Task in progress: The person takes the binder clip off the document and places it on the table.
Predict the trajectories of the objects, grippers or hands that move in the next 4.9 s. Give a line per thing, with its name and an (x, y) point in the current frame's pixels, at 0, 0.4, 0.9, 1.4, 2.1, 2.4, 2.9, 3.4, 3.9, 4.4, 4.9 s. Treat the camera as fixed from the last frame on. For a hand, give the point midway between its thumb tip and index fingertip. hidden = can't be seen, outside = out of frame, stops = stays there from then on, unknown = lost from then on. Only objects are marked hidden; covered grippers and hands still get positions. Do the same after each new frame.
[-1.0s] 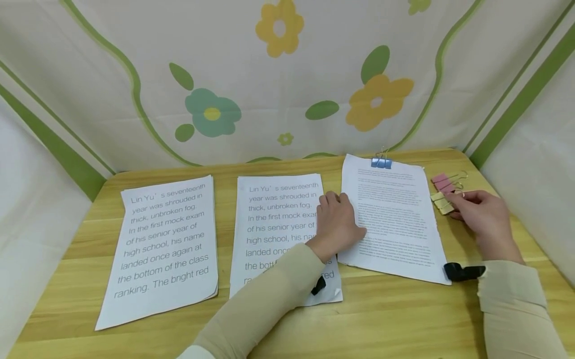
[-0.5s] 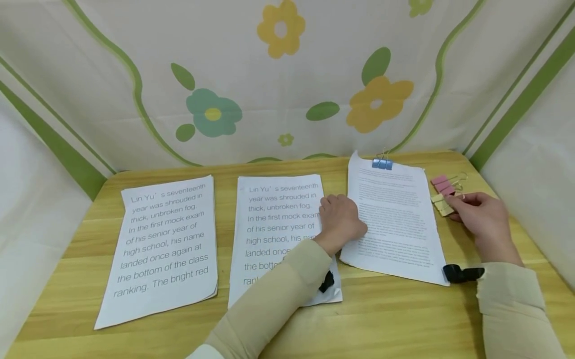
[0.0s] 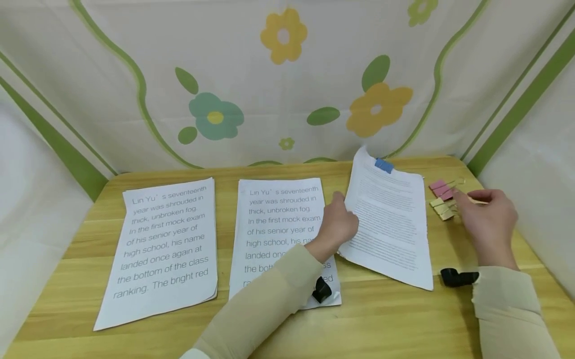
white document with small print: (386, 221) (370, 212) (361, 198) (339, 204) (311, 230) (309, 230) (312, 231) (310, 235) (311, 235) (311, 236) hidden
blue binder clip: (384, 166) (365, 150) (351, 132) (328, 147) (290, 162) (286, 160) (288, 161) (288, 165) (287, 168) (288, 169) hidden
left hand: (349, 208) (337, 200) (319, 199) (293, 190) (264, 168) (257, 167) (256, 170) (252, 172) (255, 175) (258, 179) unknown
right hand: (465, 193) (441, 180) (396, 185) (376, 188) (346, 203) (345, 204) (348, 202) (346, 207) stops

